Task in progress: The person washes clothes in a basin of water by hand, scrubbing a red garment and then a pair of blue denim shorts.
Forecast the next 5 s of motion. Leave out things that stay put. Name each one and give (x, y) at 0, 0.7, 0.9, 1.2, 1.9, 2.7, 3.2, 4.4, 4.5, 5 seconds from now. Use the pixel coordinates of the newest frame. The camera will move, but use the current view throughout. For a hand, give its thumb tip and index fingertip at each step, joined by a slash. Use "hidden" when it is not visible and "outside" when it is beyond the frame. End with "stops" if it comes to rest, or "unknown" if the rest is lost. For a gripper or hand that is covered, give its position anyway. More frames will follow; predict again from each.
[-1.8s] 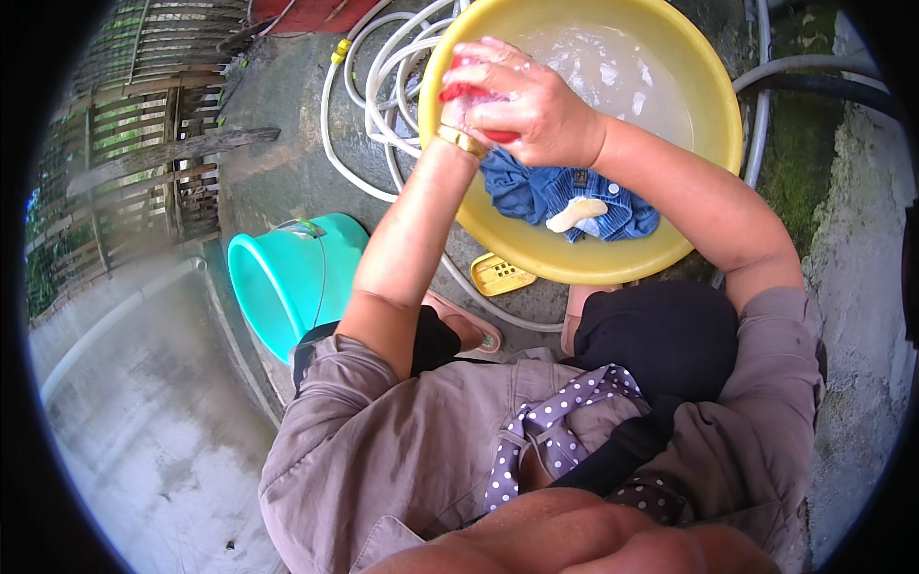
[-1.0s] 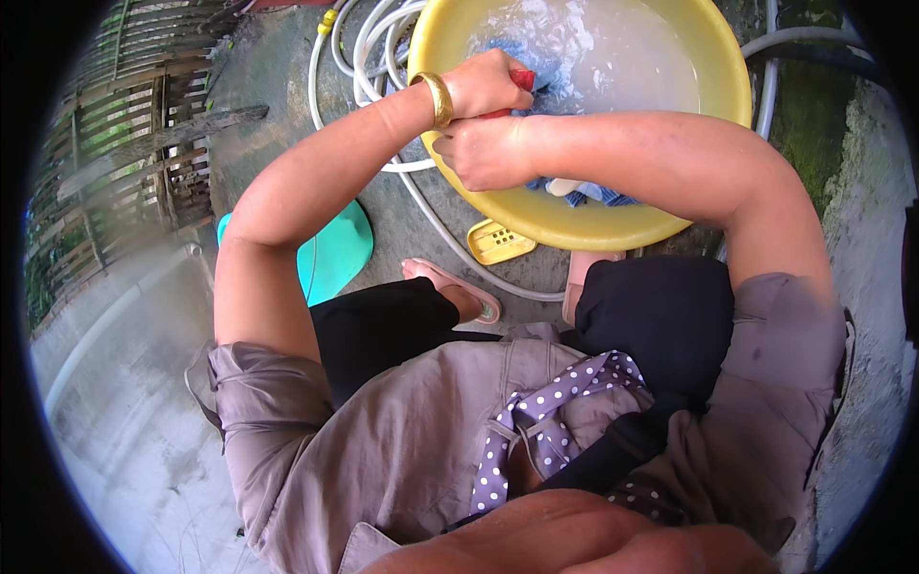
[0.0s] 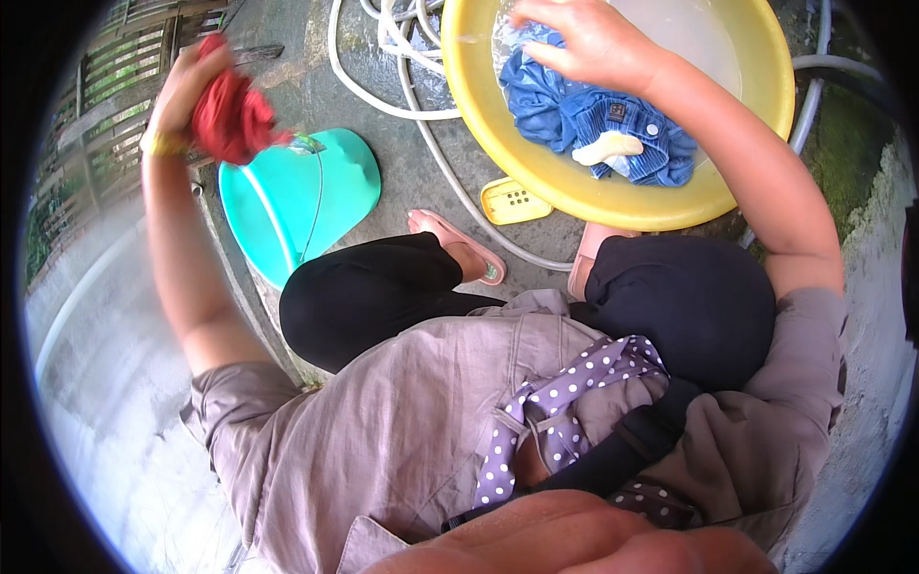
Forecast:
blue denim shorts: (586, 115) (580, 105) (601, 93) (609, 98) (588, 62) (595, 60) (676, 46) outside outside hidden
cream soap bar: (607, 146) (587, 145) (579, 145) (580, 154) (619, 44) (641, 105) hidden (759, 65) (761, 63) (819, 63)
left hand: (229, 53)/(227, 66) (536, 105)/(554, 72) (563, 131)/(585, 87) (566, 111)/(579, 91) outside (495, 43)/(509, 30) outside (716, 56)/(711, 28) (698, 45)/(692, 19) unknown
right hand: (531, 45)/(519, 26) (583, 146)/(571, 133) (596, 147)/(584, 138) (599, 152)/(596, 148) (633, 51)/(618, 44) (645, 94)/(630, 98) unknown

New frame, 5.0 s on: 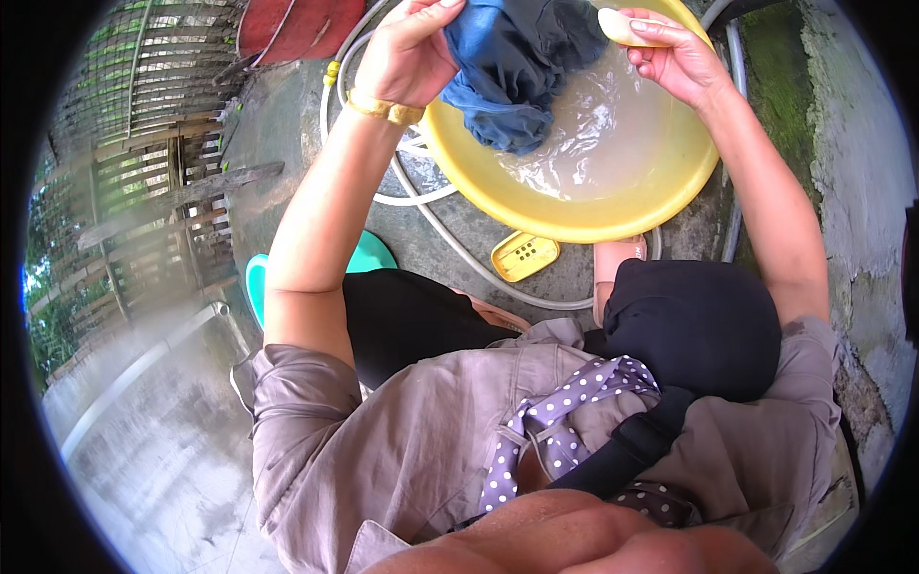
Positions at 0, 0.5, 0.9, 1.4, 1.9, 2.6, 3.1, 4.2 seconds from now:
blue denim shorts: (517, 65) (487, 83) (457, 95) (395, 109) (424, 117) (421, 168) (421, 174) (427, 176)
cream soap bar: (620, 27) (561, 72) (509, 73) (419, 60) (358, 154) (462, 98) (425, 132) (431, 133)
left hand: outside (419, 82)/(419, 67) (437, 149)/(457, 131) (341, 87)/(348, 92) (329, 135)/(359, 129) (360, 163)/(381, 160) (368, 161)/(382, 156) (374, 148)/(381, 135)
right hand: (637, 25)/(618, 14) (567, 67)/(555, 57) (508, 73)/(495, 57) (423, 47)/(418, 46) (356, 161)/(352, 137) (458, 112)/(480, 102) (428, 143)/(420, 121) (423, 130)/(433, 102)

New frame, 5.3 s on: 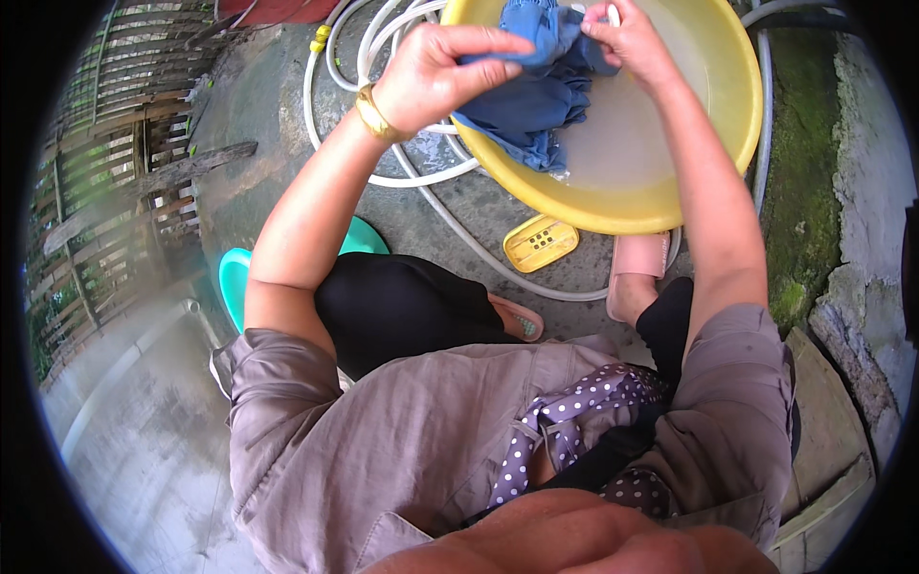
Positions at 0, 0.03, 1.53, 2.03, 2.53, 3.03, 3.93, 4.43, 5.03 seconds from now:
blue denim shorts: (534, 89) (540, 86) (514, 106) (485, 132) (504, 115) (487, 102) (509, 110) (478, 139) (496, 158)
cream soap bar: (613, 14) (612, 9) hidden (536, 117) (496, 128) (454, 141) (436, 122) (489, 128) (490, 245)
left hand: (511, 76)/(526, 54) (518, 85)/(536, 64) (418, 168)/(412, 162) (407, 142)/(395, 143) (395, 131)/(383, 137) (392, 121)/(379, 120) (403, 136)/(395, 140) (411, 128)/(396, 136) (419, 127)/(403, 134)
right hand: (579, 29)/(566, 3) (574, 32)/(557, 5) (466, 150)/(444, 139) (546, 117)/(530, 88) (439, 171)/(410, 144) (495, 164)/(465, 139) (441, 138)/(418, 115) (503, 126)/(492, 103) (501, 247)/(502, 247)

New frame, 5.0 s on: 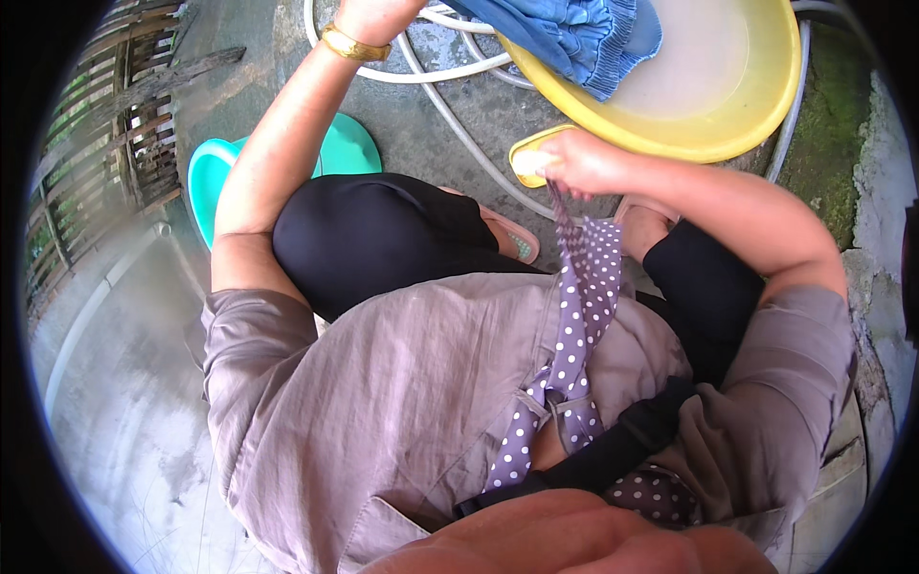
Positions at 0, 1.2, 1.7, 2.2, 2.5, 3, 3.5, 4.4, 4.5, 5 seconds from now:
blue denim shorts: (574, 32) outside outside outside outside outside outside outside outside outside
cream soap bar: (534, 162) (589, 166) stops

